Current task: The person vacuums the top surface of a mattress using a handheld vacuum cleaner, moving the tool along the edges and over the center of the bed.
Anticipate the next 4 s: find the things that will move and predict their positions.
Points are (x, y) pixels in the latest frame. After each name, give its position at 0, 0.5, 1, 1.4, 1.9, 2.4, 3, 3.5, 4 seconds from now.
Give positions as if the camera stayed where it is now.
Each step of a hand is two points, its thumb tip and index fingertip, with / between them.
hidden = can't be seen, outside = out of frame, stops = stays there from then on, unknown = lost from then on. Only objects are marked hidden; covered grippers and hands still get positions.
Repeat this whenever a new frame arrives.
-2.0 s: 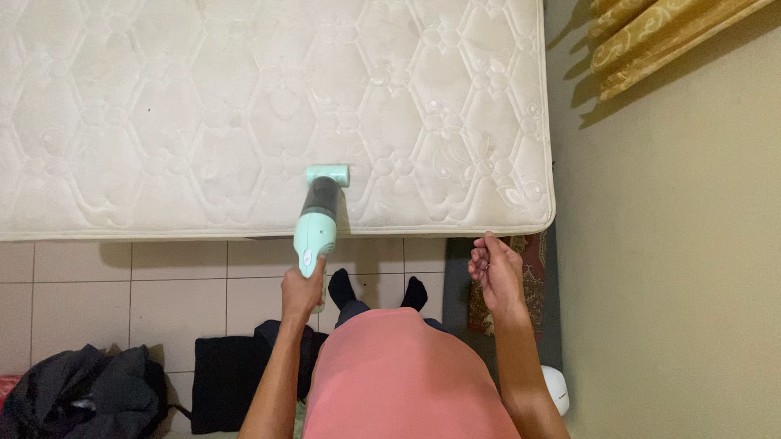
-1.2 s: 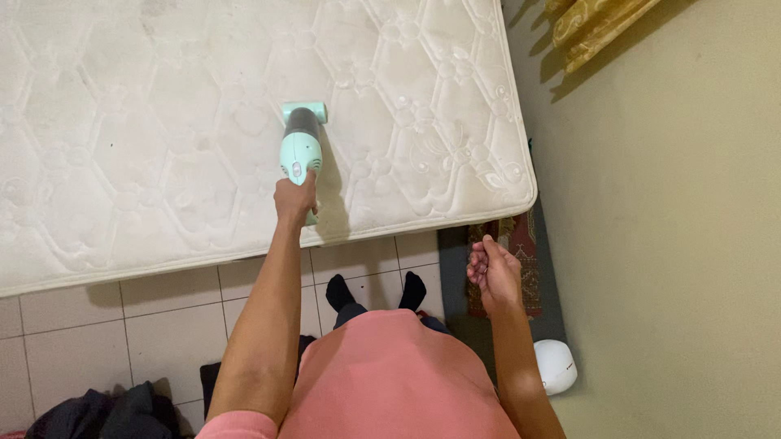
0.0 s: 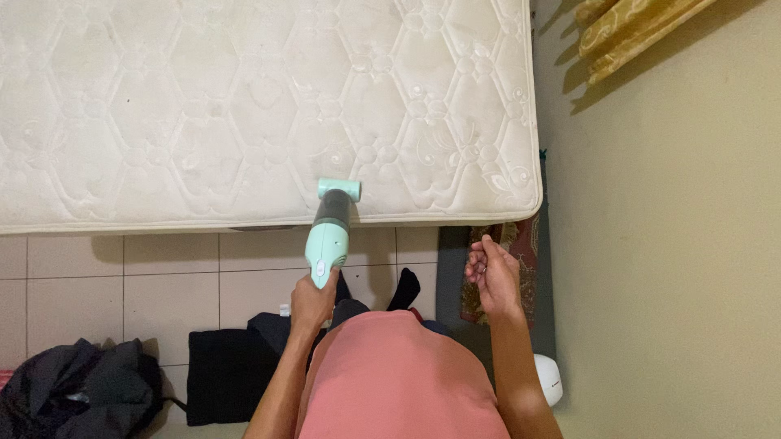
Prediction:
mint green handheld vacuum cleaner: (328, 233) (340, 202) (351, 141) (351, 155) (360, 202) (383, 197) (399, 253) (384, 189) (390, 154)
left hand: (337, 269)/(330, 291) (350, 234)/(344, 258) (360, 167)/(355, 191) (360, 185)/(354, 208) (354, 229)/(362, 243) (322, 228)/(337, 243) (233, 259)/(254, 265) (231, 252)/(254, 260) (222, 239)/(246, 246)
right hand: (487, 239)/(475, 250) (491, 239)/(480, 252) (500, 247)/(488, 260) (479, 245)/(468, 257) (366, 233)/(358, 246) (381, 228)/(400, 228) (397, 293)/(417, 300) (376, 221)/(397, 231) (385, 184)/(402, 196)

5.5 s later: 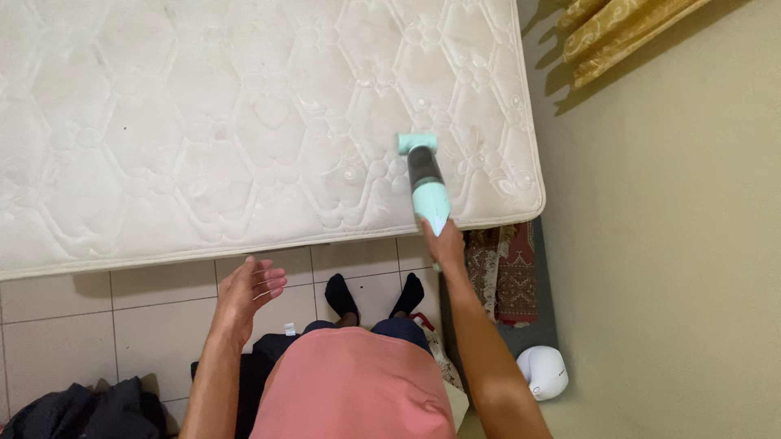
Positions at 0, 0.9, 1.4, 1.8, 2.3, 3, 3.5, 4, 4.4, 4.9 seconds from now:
mint green handheld vacuum cleaner: (428, 190) (441, 237) (451, 267) (451, 220) (452, 161) (473, 240) (480, 250) (479, 186) (482, 176) (499, 248)
left hand: (249, 261)/(271, 265) (270, 252)/(292, 258) (271, 250)/(290, 256) (269, 251)/(287, 255) (287, 243)/(306, 247) (308, 237)/(326, 242) (306, 235)/(324, 241) (302, 238)/(322, 242) (310, 238)/(329, 244) (335, 229)/(351, 236)
right hand: (424, 221)/(438, 231) (436, 273)/(452, 279) (446, 300)/(459, 305) (444, 252)/(460, 258) (446, 189)/(459, 200) (471, 273)/(480, 277) (479, 283)/(488, 282) (476, 215)/(482, 222) (477, 205)/(490, 214) (497, 282)/(506, 283)

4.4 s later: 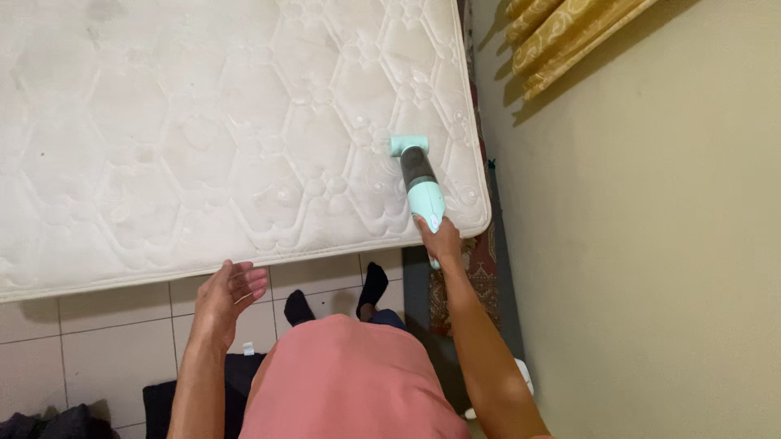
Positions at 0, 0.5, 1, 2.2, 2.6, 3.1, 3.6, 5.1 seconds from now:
mint green handheld vacuum cleaner: (423, 189) (442, 261) (446, 282) (449, 187) (462, 244) (471, 276) (462, 218) (485, 283)
left hand: (226, 264)/(252, 267) (254, 253)/(277, 258) (256, 255)/(277, 258) (284, 251)/(303, 253) (301, 249)/(318, 253) (299, 249)/(317, 254) (287, 253)/(308, 256) (306, 250)/(324, 253)
right hand: (418, 218)/(434, 227) (439, 296)/(450, 296) (443, 319)/(457, 320) (444, 216)/(456, 223) (461, 278)/(471, 279) (470, 310)/(481, 309) (460, 249)/(467, 250) (485, 315)/(493, 317)

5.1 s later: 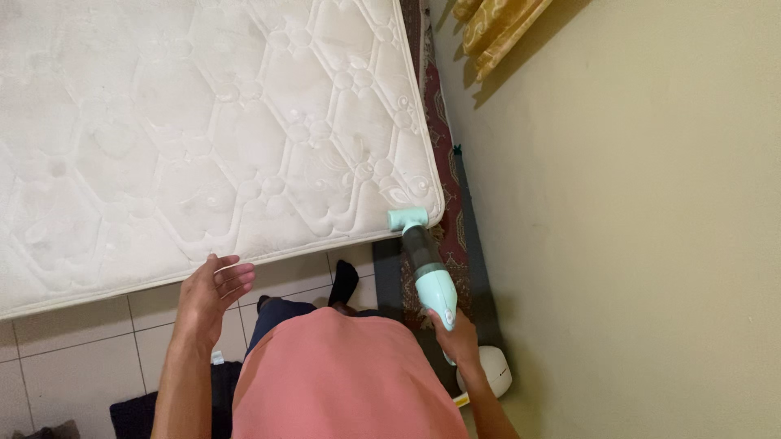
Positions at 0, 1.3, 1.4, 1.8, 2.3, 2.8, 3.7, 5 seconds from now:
mint green handheld vacuum cleaner: (432, 276) (413, 202) (414, 212) (424, 259) (437, 254) (436, 181) (451, 233) (430, 139)
left hand: (210, 261)/(238, 261) (157, 253)/(192, 254) (157, 253)/(191, 254) (176, 248)/(209, 252) (207, 249)/(235, 250) (238, 254)/(264, 253) (263, 250)/(287, 251) (236, 261)/(262, 259)
right hand: (430, 310)/(442, 310) (406, 231)/(419, 251) (405, 243)/(417, 262) (414, 291)/(420, 308) (433, 287)/(440, 298) (435, 211)/(445, 222) (452, 264)/(459, 272) (429, 164)/(448, 177)

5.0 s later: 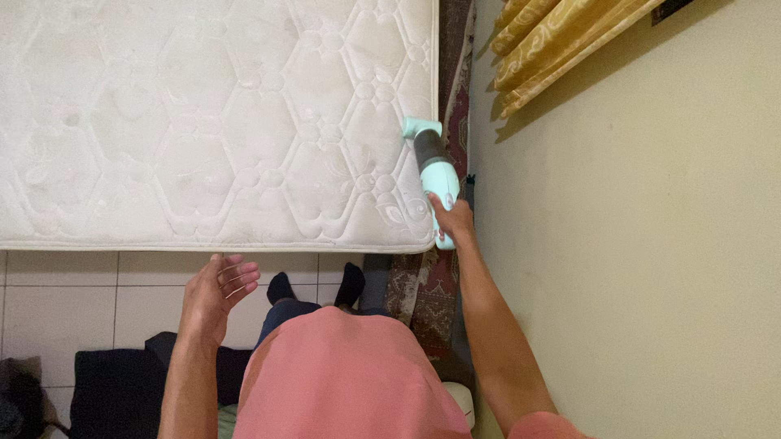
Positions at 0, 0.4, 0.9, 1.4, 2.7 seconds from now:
mint green handheld vacuum cleaner: (437, 171) (435, 196) (440, 289) (440, 263) (412, 248)
left hand: (213, 259)/(240, 260) (213, 263)/(241, 264) (234, 264)/(258, 265) (227, 264)/(255, 266) (140, 179)/(177, 188)
right hand: (431, 195)/(448, 211) (427, 223)/(438, 243) (435, 324)/(444, 332) (433, 295)/(439, 307) (403, 279)/(420, 286)

